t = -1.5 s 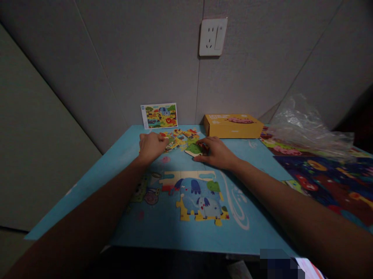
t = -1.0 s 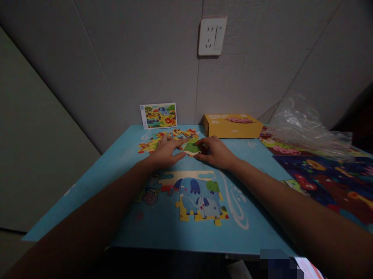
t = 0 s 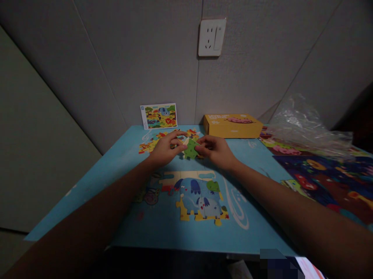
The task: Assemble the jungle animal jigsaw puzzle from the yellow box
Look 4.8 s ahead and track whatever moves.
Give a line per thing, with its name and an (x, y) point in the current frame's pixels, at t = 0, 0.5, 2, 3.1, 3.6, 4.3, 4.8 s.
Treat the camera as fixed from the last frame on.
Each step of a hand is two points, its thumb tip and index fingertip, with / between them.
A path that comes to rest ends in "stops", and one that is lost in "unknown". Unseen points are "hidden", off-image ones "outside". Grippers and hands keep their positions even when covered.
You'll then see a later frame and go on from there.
green treetop puzzle piece: (191, 150) (204, 170) (221, 184) (209, 185) (209, 185) (211, 182) (211, 182)
assembled elephant puzzle section: (195, 195) (195, 195) (195, 198) (180, 198) (179, 198) (179, 195) (179, 195)
left hand: (187, 147)/(187, 135) (197, 161)/(196, 160) (195, 182)/(201, 183) (197, 180)/(200, 180) (196, 180)/(197, 181) (187, 154)/(193, 145) (187, 148)/(189, 144)
right hand: (195, 149)/(197, 147) (203, 167)/(214, 166) (222, 181)/(240, 177) (203, 185)/(215, 185) (204, 185)/(213, 184) (200, 156)/(198, 146) (199, 155)/(199, 139)

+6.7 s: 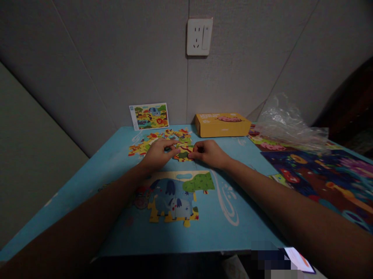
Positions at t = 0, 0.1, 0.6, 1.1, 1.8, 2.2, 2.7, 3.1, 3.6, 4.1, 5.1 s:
tree trunk and bush puzzle piece: (185, 153) (185, 153) (184, 153) (185, 152) (186, 152) (192, 158) (205, 196) (207, 210) (207, 204) stops
left hand: (179, 150)/(180, 145) (179, 150)/(179, 147) (178, 150)/(180, 142) (166, 139)/(168, 134) (178, 152)/(185, 143) (184, 155)/(189, 146) (186, 191)/(193, 186) (187, 207)/(197, 191) (188, 195)/(192, 184) (188, 190)/(190, 182) (187, 187)/(189, 182)
right hand: (189, 156)/(196, 157) (188, 156)/(196, 158) (188, 156)/(196, 158) (191, 154)/(197, 158) (191, 154)/(196, 158) (190, 151)/(196, 154) (202, 193)/(213, 191) (202, 209)/(220, 203) (199, 203)/(218, 192) (202, 200)/(222, 191) (194, 186)/(210, 180)

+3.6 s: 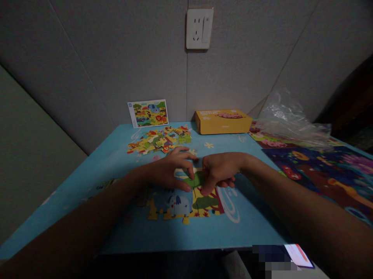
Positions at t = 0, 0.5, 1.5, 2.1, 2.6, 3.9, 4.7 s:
tree trunk and bush puzzle piece: (207, 201) (208, 201) (219, 205) stops
assembled elephant puzzle section: (170, 196) (172, 195) (181, 193) stops
left hand: (188, 192)/(192, 181) (188, 188)/(190, 179) (187, 184)/(189, 179) (183, 169)/(180, 169) (181, 166)/(178, 168) (181, 162)/(180, 163) (178, 157)/(178, 152)
right hand: (199, 200)/(219, 189) (203, 197)/(222, 188) (194, 184)/(211, 177) (196, 178)/(195, 179) (198, 183)/(204, 182) (189, 150)/(190, 140) (186, 152)/(185, 144)

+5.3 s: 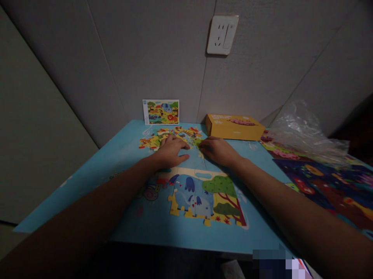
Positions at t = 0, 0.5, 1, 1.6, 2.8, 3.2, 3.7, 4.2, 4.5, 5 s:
yellow and blue puzzle piece: hidden (196, 144) (196, 145) (197, 146) (219, 163) stops
orange striped puzzle piece: hidden hidden hidden hidden hidden hidden (205, 141) (202, 137) (212, 143) (213, 145)
left hand: (187, 157)/(189, 150) (188, 157)/(189, 150) (187, 157)/(189, 149) (189, 146)/(191, 142) (172, 137)/(163, 131) (183, 147)/(179, 135) (187, 151)/(187, 132) (187, 139)/(189, 126) (181, 136)/(182, 127) (186, 146)/(183, 141)
right hand: (201, 149)/(199, 147) (196, 154)/(193, 148) (199, 148)/(199, 146) (204, 138)/(198, 138) (183, 135)/(183, 128) (195, 147)/(192, 137) (202, 146)/(200, 132) (209, 130)/(211, 139) (219, 139)/(222, 144) (210, 163)/(220, 161)

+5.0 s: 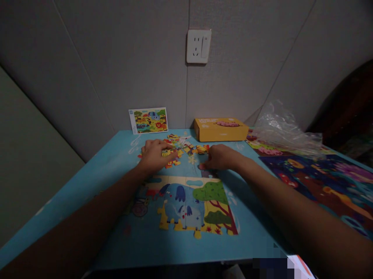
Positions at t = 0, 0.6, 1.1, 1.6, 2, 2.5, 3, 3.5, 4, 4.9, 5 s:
yellow and blue puzzle piece: (206, 168) (203, 166) (198, 153) hidden hidden hidden hidden hidden hidden hidden hidden
red and yellow lion puzzle piece: (172, 162) (172, 159) (171, 156) (179, 160) (199, 151) (194, 150) hidden hidden hidden hidden hidden
dark green and cream puzzle piece: hidden hidden hidden hidden (168, 147) (169, 147) (181, 149) (187, 144) (200, 149) hidden hidden
light green and blue puzzle piece: hidden hidden hidden hidden hidden hidden hidden (175, 153) (175, 152) (194, 158) (192, 157)
left hand: (176, 153)/(173, 149) (175, 158)/(172, 150) (173, 146)/(174, 141) (178, 149)/(179, 142) (171, 153)/(164, 145) (168, 154)/(166, 144) (175, 152)/(184, 147) (174, 150)/(176, 148) (171, 149)/(172, 145) (174, 151)/(177, 148) (173, 151)/(177, 148)
right hand: (200, 168)/(210, 165) (200, 174)/(206, 166) (201, 147)/(207, 150) (183, 152)/(187, 156) (205, 147)/(210, 150) (199, 147)/(203, 149) (182, 154)/(186, 152) (190, 144)/(198, 155) (204, 146)/(210, 152) (195, 149)/(208, 156) (195, 149)/(207, 156)

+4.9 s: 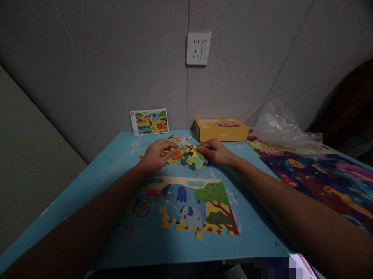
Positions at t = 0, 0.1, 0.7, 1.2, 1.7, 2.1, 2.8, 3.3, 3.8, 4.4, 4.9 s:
light green and blue puzzle piece: (195, 158) (193, 157) (187, 147) (196, 146) hidden hidden hidden hidden hidden hidden hidden
orange and yellow puzzle piece: (176, 156) (176, 156) (176, 156) (173, 154) (182, 153) (199, 148) hidden hidden hidden hidden hidden
blue and purple puzzle piece: hidden hidden hidden hidden hidden (170, 153) (178, 150) (199, 144) hidden hidden hidden
multicolored puzzle piece: hidden hidden hidden hidden hidden hidden hidden (169, 153) (182, 152) (197, 146) hidden
yellow and green puzzle piece: hidden hidden hidden hidden hidden hidden hidden hidden hidden (165, 152) (178, 156)
left hand: (175, 151)/(178, 149) (174, 151)/(178, 149) (177, 153)/(181, 152) (168, 147)/(172, 143) (179, 148)/(179, 139) (171, 152)/(167, 147) (176, 159)/(176, 145) (176, 161)/(171, 152) (170, 148)/(173, 143) (164, 156)/(163, 148) (182, 162)/(186, 142)
right hand: (196, 149)/(209, 156) (195, 149)/(208, 156) (192, 150)/(187, 141) (201, 144)/(203, 145) (184, 152)/(181, 149) (203, 145)/(203, 143) (184, 154)/(179, 145) (201, 145)/(202, 138) (191, 146)/(186, 146) (205, 144)/(201, 141) (184, 153)/(189, 161)

